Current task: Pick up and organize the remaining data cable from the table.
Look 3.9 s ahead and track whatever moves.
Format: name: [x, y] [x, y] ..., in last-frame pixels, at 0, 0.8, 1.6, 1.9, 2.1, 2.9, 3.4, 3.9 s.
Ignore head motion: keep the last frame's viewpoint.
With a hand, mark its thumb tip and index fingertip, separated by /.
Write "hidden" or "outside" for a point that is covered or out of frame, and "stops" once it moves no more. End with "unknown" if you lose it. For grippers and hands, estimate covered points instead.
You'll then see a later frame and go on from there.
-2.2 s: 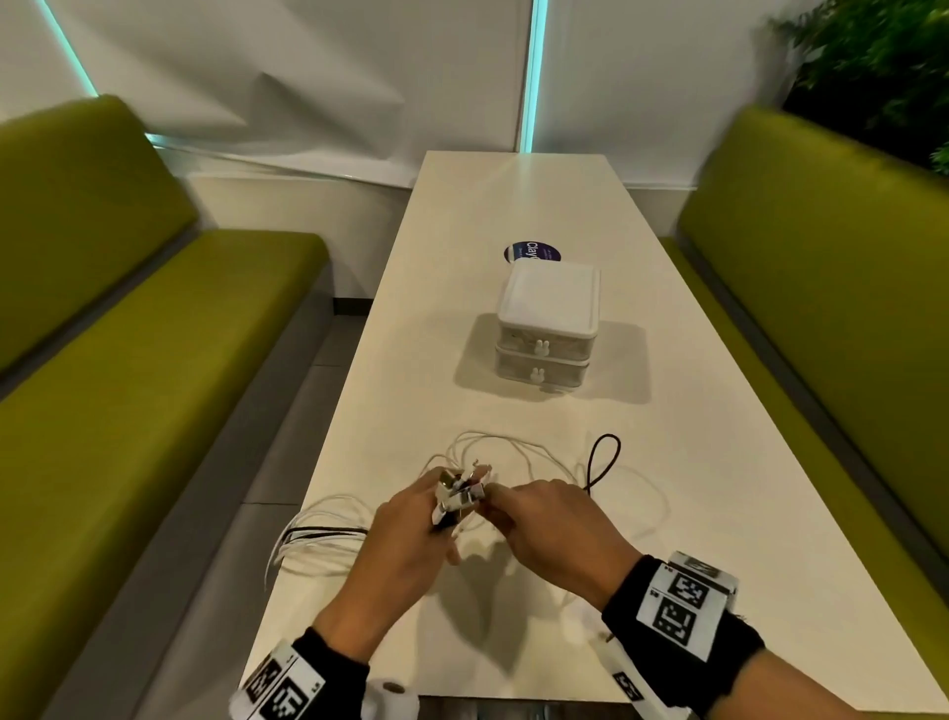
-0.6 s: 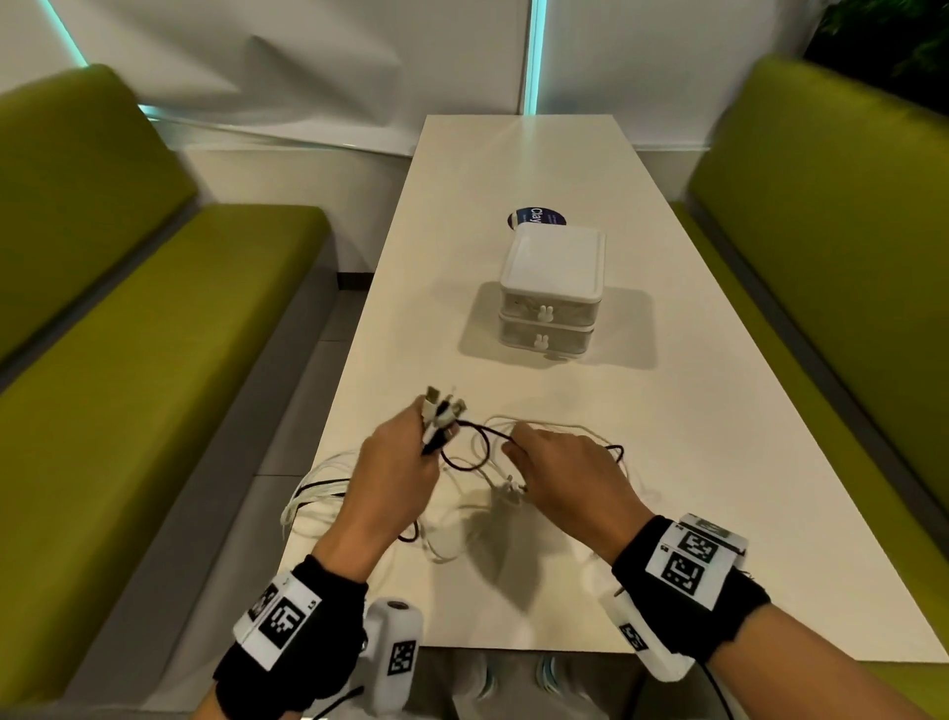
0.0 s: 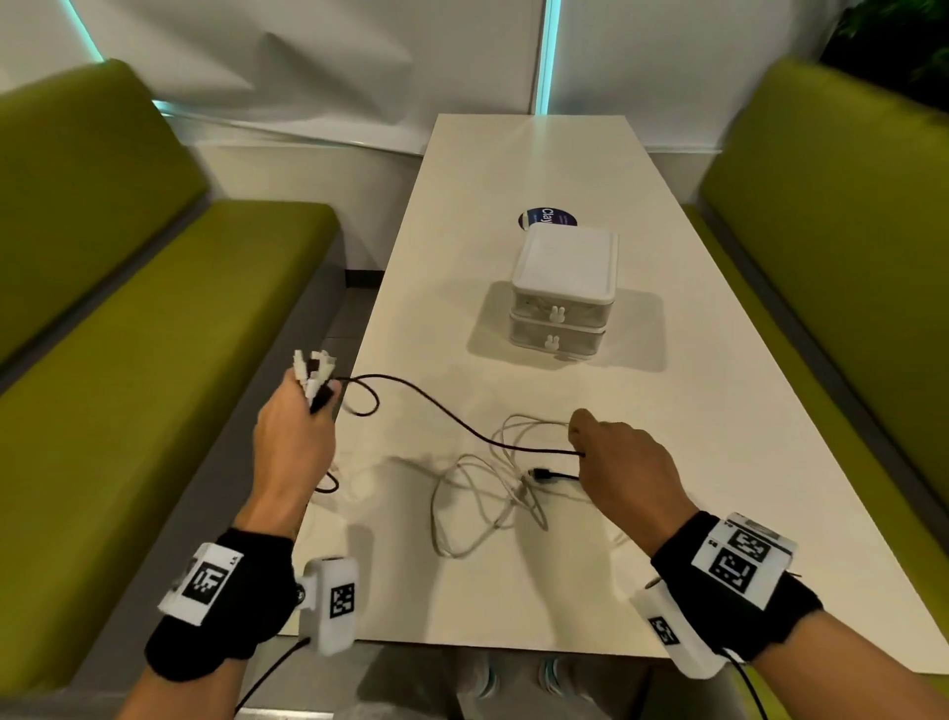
bundle of black and white data cables: [314, 386] [454, 429] [215, 382] [110, 380] [151, 399] [493, 419] [470, 409] [468, 423]
left hand: [334, 381]/[332, 382] [455, 432]/[473, 451] [232, 371]/[257, 376] [132, 361]/[158, 363] [165, 386]/[184, 400] [516, 417]/[516, 435] [480, 408]/[494, 435] [473, 420]/[492, 387]
right hand: [592, 439]/[581, 436] [516, 438]/[536, 451] [560, 439]/[591, 456] [554, 441]/[590, 461] [525, 445]/[570, 473] [522, 435]/[520, 419] [545, 445]/[532, 455] [514, 429]/[503, 423]

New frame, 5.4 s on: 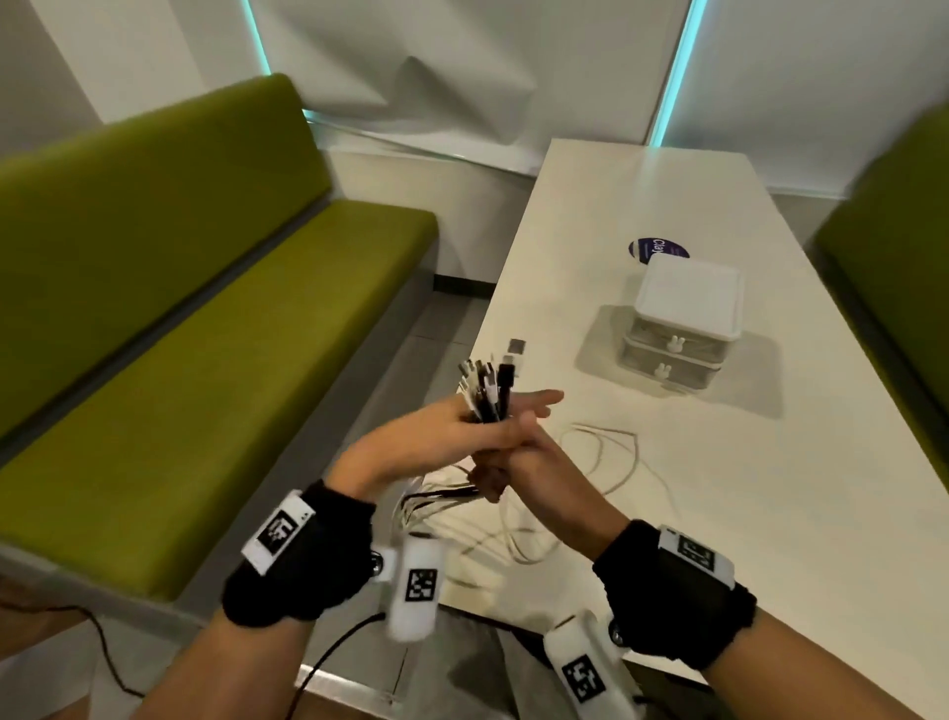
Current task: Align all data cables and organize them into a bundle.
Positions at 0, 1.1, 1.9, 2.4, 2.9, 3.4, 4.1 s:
bundle of black and white data cables: [489, 398] [469, 321] [425, 241] [421, 204] [380, 220] [374, 216] [354, 209]
white data cable: [578, 475] [400, 348] hidden hidden hidden hidden hidden
left hand: [546, 424]/[562, 401] [331, 407]/[339, 396] [437, 342]/[436, 367] [431, 329]/[434, 316] [390, 119]/[433, 172] [413, 223]/[411, 173] [386, 207]/[381, 210]
right hand: [476, 451]/[456, 455] [441, 329]/[478, 367] [349, 220]/[405, 267] [359, 180]/[394, 227] [348, 258]/[348, 255] [347, 247]/[339, 239] [328, 252]/[324, 274]

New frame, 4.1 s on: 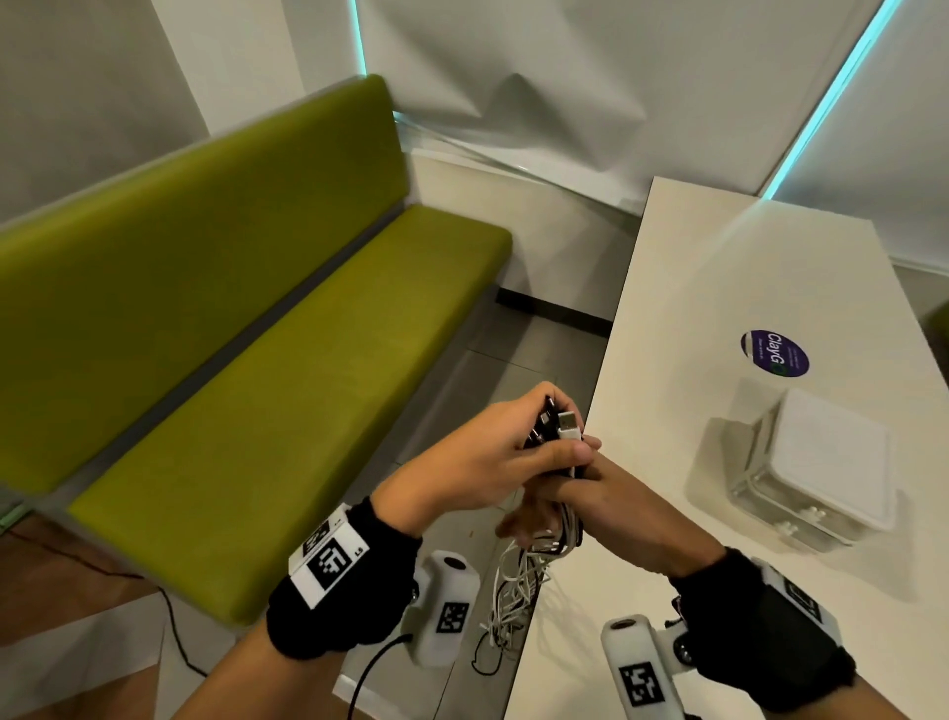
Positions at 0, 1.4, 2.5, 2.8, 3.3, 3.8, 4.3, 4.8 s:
bundle of black and white data cables: [553, 438] [534, 430] [656, 372] [722, 300] [629, 313] [564, 303] [542, 391] [526, 353]
left hand: [589, 445]/[575, 431] [566, 428]/[595, 419] [542, 523]/[524, 554] [489, 560]/[491, 556] [471, 516]/[453, 539] [471, 598]/[458, 552] [497, 542]/[520, 522] [497, 577]/[506, 523]
right hand: [525, 488]/[526, 523] [509, 473]/[530, 492] [568, 366]/[642, 415] [617, 305]/[697, 360] [525, 329]/[587, 364] [459, 334]/[533, 365] [434, 401]/[504, 438] [404, 382]/[486, 408]

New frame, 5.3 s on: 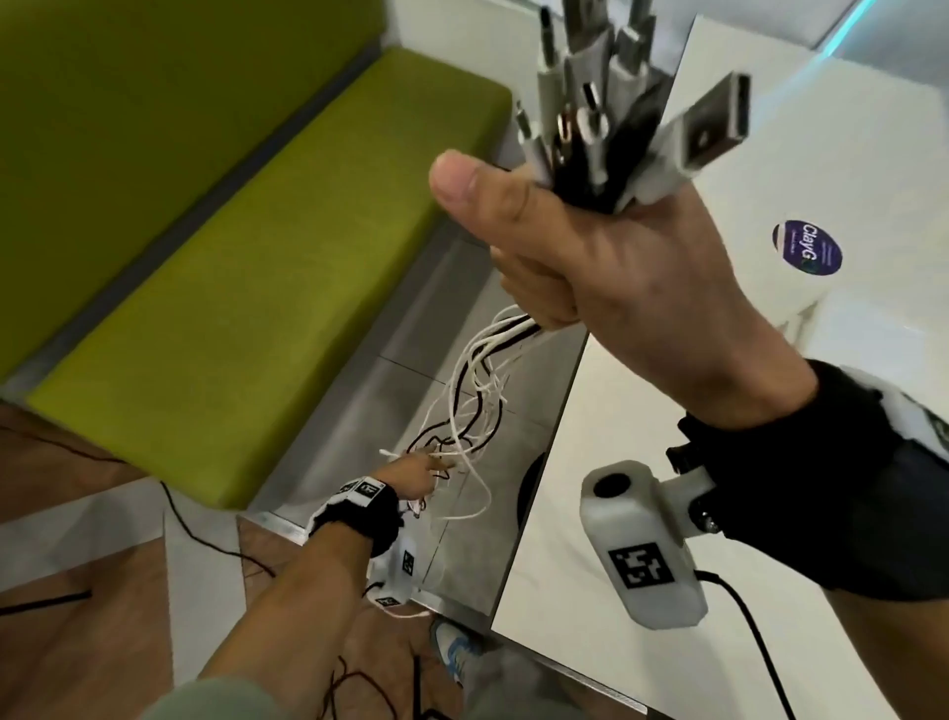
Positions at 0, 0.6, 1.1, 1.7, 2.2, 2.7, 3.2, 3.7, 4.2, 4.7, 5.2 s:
bundle of black and white data cables: [605, 156] [528, 198] [560, 222] [564, 230] [552, 232] [563, 259] [560, 269] [540, 246] [613, 220] [642, 228] [625, 260]
left hand: [423, 488]/[456, 468] [377, 477]/[402, 483] [575, 403]/[593, 406] [546, 390]/[496, 439] [491, 430]/[471, 464] [453, 439]/[471, 332] [561, 361]/[543, 394] [499, 396]/[496, 417] [490, 389]/[468, 427] [470, 434]/[458, 447] [614, 384]/[620, 309]
right hand: [429, 200]/[575, 222] [386, 227]/[523, 265] [427, 265]/[508, 327] [429, 238]/[562, 274] [445, 255]/[573, 289] [459, 286]/[569, 329] [485, 261]/[567, 337] [478, 240]/[572, 311] [539, 204]/[616, 282] [575, 205]/[662, 292] [550, 225]/[500, 247]

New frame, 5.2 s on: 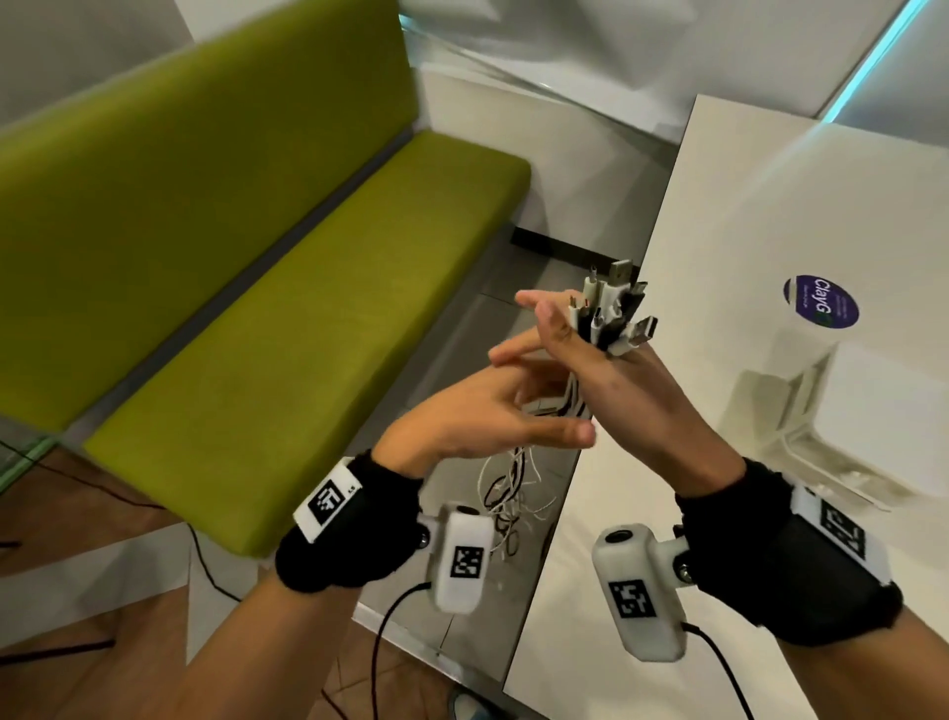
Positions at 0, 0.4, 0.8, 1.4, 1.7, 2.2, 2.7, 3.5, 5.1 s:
bundle of black and white data cables: [605, 327] [575, 321] [534, 289] [381, 234] [372, 233] [372, 277] [374, 205] [505, 362] [601, 425]
left hand: [604, 437]/[612, 367] [576, 379]/[582, 406] [568, 295]/[565, 366] [425, 228]/[417, 301] [405, 234]/[384, 302] [322, 111]/[299, 162] [423, 210]/[404, 276] [468, 390]/[466, 394] [646, 400]/[632, 412]
right hand: [536, 299]/[497, 316] [534, 366]/[536, 305] [469, 426]/[499, 451] [428, 421]/[467, 478] [425, 433]/[458, 489] [447, 502]/[475, 528] [438, 490]/[441, 394] [436, 398]/[445, 310] unknown

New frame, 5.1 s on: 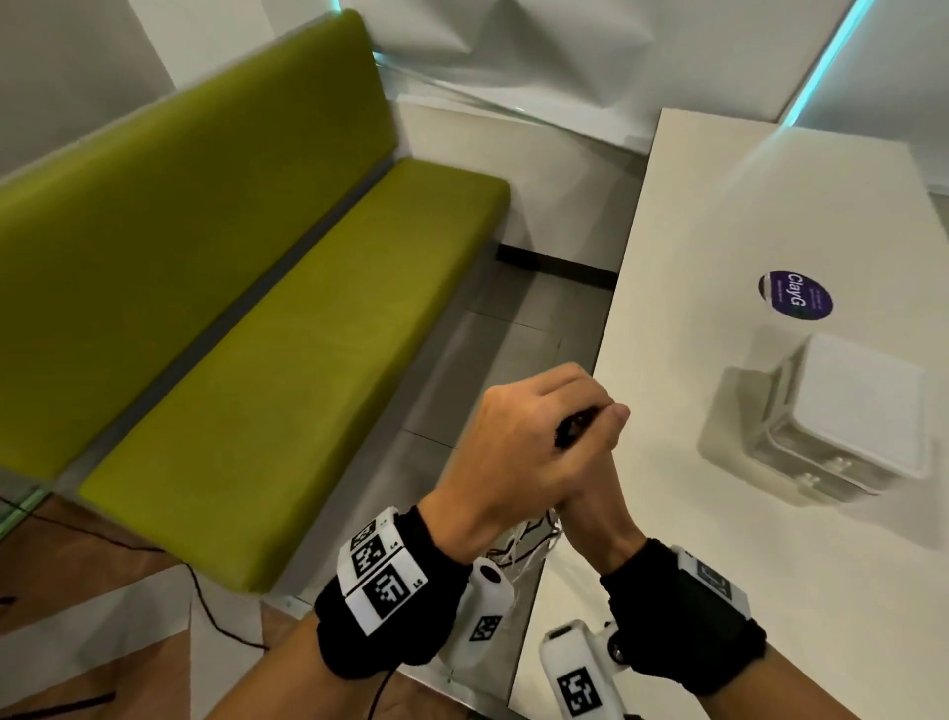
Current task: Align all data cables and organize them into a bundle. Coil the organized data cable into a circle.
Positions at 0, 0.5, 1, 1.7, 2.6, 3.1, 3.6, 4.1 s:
bundle of black and white data cables: [575, 428] [763, 487] [854, 559] outside outside outside outside outside
left hand: [615, 400]/[605, 413] [703, 601]/[697, 562] [638, 575]/[601, 599] [531, 528]/[526, 531] outside/[914, 680] [935, 699]/[841, 668] [939, 689]/[884, 669] [945, 701]/[867, 663]

